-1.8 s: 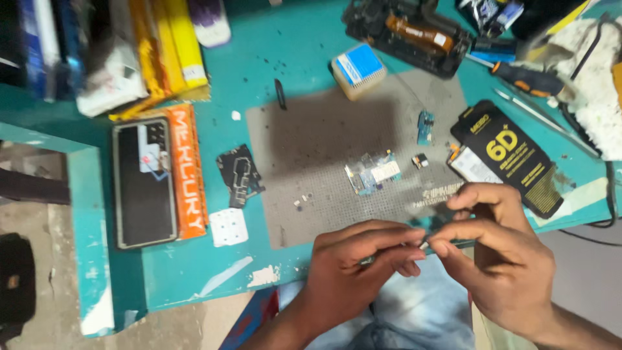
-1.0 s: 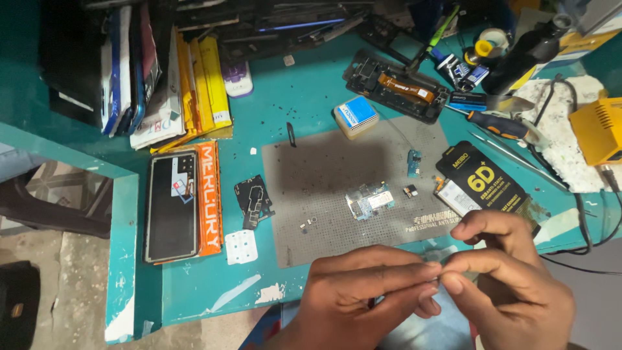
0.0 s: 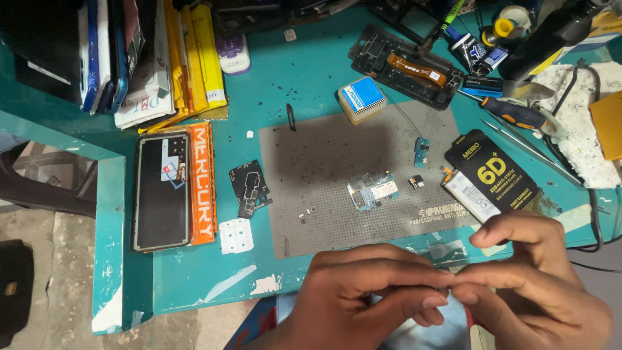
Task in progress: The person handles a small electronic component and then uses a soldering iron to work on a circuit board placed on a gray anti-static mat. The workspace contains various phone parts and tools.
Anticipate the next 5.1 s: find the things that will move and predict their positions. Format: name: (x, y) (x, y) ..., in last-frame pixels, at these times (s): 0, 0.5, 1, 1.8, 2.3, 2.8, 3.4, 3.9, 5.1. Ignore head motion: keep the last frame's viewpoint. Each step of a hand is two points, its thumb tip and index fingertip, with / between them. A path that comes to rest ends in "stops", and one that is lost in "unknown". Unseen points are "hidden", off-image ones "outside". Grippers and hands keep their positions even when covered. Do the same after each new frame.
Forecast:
small dark electronic component: (450, 288) (445, 285) (436, 304) (434, 292) (422, 271) (425, 268) (436, 278) (432, 279) (439, 281)
left hand: (435, 306)/(445, 281) (433, 293)/(437, 281) (424, 314)/(435, 291) (423, 306)/(415, 289) (415, 276)/(412, 269) (416, 273)/(414, 263) (427, 278)/(425, 270) (421, 274)/(424, 274) (429, 291)/(428, 276)
right hand: (456, 289)/(461, 272) (449, 280)/(459, 262) (443, 299)/(445, 289) (440, 298)/(439, 289) (446, 282)/(466, 258) (430, 287)/(441, 270) (439, 290)/(451, 264) (441, 296)/(444, 268) (449, 300)/(452, 264)

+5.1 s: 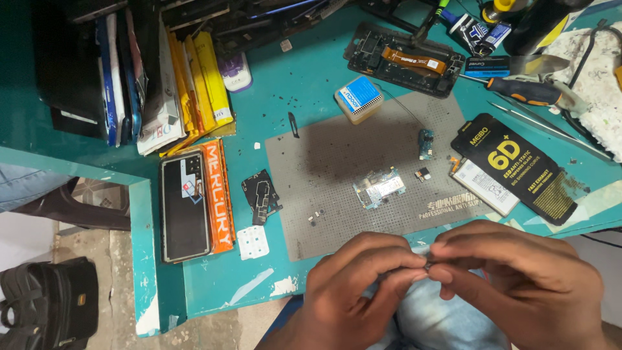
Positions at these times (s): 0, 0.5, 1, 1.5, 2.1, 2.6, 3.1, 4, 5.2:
small dark electronic component: (429, 263) (426, 268) (426, 267) (427, 262) (425, 261) (418, 263) (418, 263) (411, 263) (413, 262)
left hand: (419, 274)/(414, 259) (419, 279)/(416, 262) (420, 276)/(416, 263) (415, 271)/(414, 259) (420, 272)/(408, 258) (408, 269)/(400, 264) (413, 273)/(404, 258) (406, 264)/(396, 253) (406, 266)/(394, 253)
right hand: (443, 281)/(442, 246) (438, 284)/(432, 251) (439, 286)/(434, 257) (444, 275)/(436, 252) (437, 274)/(436, 246) (432, 280)/(430, 250) (430, 276)/(431, 246) (422, 274)/(426, 254) (421, 276)/(428, 261)

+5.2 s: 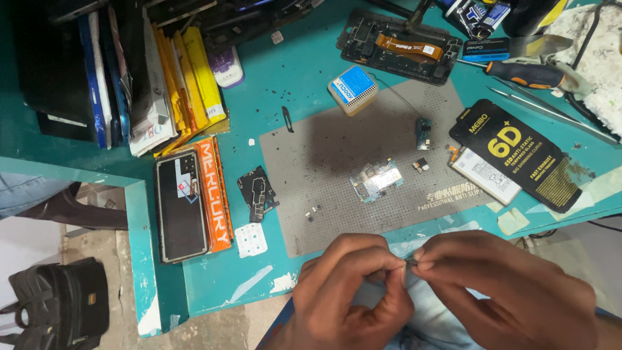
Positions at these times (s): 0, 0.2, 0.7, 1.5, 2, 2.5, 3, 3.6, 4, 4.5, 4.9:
small dark electronic component: (410, 262) (410, 264) (411, 263) (418, 258) (418, 257) (421, 259) (420, 262) (421, 264) (419, 264) (409, 248) (400, 189)
left hand: (403, 267)/(390, 255) (401, 267)/(390, 255) (401, 266)/(390, 256) (406, 267)/(394, 257) (408, 268)/(397, 256) (411, 270)/(400, 257) (408, 272)/(399, 260) (404, 267)/(407, 239) (406, 279)/(411, 233) (386, 260)/(382, 236) (353, 202)/(343, 177)
right hand: (419, 275)/(427, 261) (420, 279)/(428, 262) (421, 275)/(431, 251) (427, 265)/(438, 242) (431, 268)/(441, 247) (427, 264)/(443, 241) (430, 268)/(443, 247) (434, 271)/(445, 248) (431, 273)/(439, 249) (417, 252)/(437, 225) (411, 192)/(411, 177)

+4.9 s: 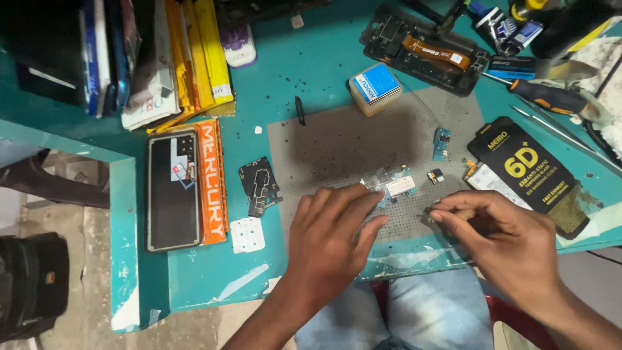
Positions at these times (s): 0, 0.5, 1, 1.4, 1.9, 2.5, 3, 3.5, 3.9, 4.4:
small dark electronic component: (429, 210) (422, 217) (418, 223) (418, 227) (395, 219) (385, 224) (390, 222) (396, 219) stops
left hand: (386, 222)/(380, 194) (403, 224)/(389, 207) (412, 231)/(400, 210) (410, 229)/(401, 211) (390, 225)/(383, 213) (379, 229)/(374, 220) (385, 227)/(381, 219) (391, 224)/(389, 218) stops
right hand: (440, 215)/(442, 199) (441, 224)/(447, 204) (440, 233)/(451, 216) (438, 245)/(452, 223) (532, 239)/(537, 227) outside outside outside outside outside

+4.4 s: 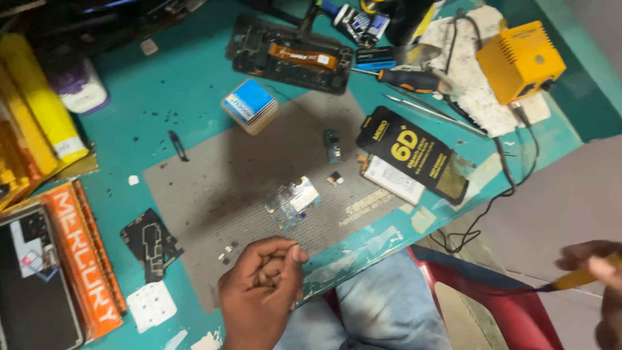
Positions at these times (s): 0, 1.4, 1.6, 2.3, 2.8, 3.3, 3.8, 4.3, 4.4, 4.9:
small dark electronic component: (300, 247) hidden hidden (294, 219) (277, 225) (258, 219) (249, 214) (249, 213) (247, 216) (263, 214)
yellow-handled soldering iron: (568, 282) (450, 251) (455, 256) (441, 244) (426, 235) (419, 232) (414, 230) stops
left hand: (296, 256)/(293, 246) (298, 226)/(289, 220) (291, 221)/(286, 216) (286, 226)/(285, 224) (269, 233)/(271, 222) (244, 221)/(258, 219) (238, 220)/(246, 196) (234, 220)/(252, 202) (234, 220)/(252, 203) (254, 221)/(259, 204)
right hand: (539, 259)/(542, 237) (445, 249)/(438, 226) (443, 244)/(441, 221) (429, 233)/(432, 213) (424, 228)/(422, 209) (421, 230)/(417, 213) (423, 237)/(415, 221) stops

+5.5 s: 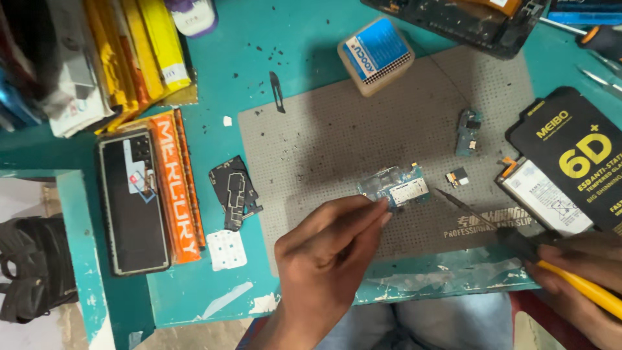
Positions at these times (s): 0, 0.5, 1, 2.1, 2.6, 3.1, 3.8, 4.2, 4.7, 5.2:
yellow-handled soldering iron: (540, 263) (542, 299) (537, 297) (519, 270) (519, 269) (528, 263) (518, 255) (524, 246) (511, 256) (512, 253)
left hand: (381, 221)/(380, 201) (392, 211)/(386, 200) (391, 217)/(388, 200) (391, 242)/(400, 213) (384, 233)/(388, 219) (372, 224)/(387, 208) (369, 225)/(383, 204) (369, 223)/(388, 203) stops
right hand: (539, 281)/(547, 265) (541, 282)/(555, 262) (532, 279)/(551, 255) (517, 287)/(524, 258) (528, 289)/(526, 258) (532, 268)/(533, 244) (526, 262)/(528, 244) (533, 266)/(530, 255) (514, 271)/(508, 245) (519, 273)/(513, 248)

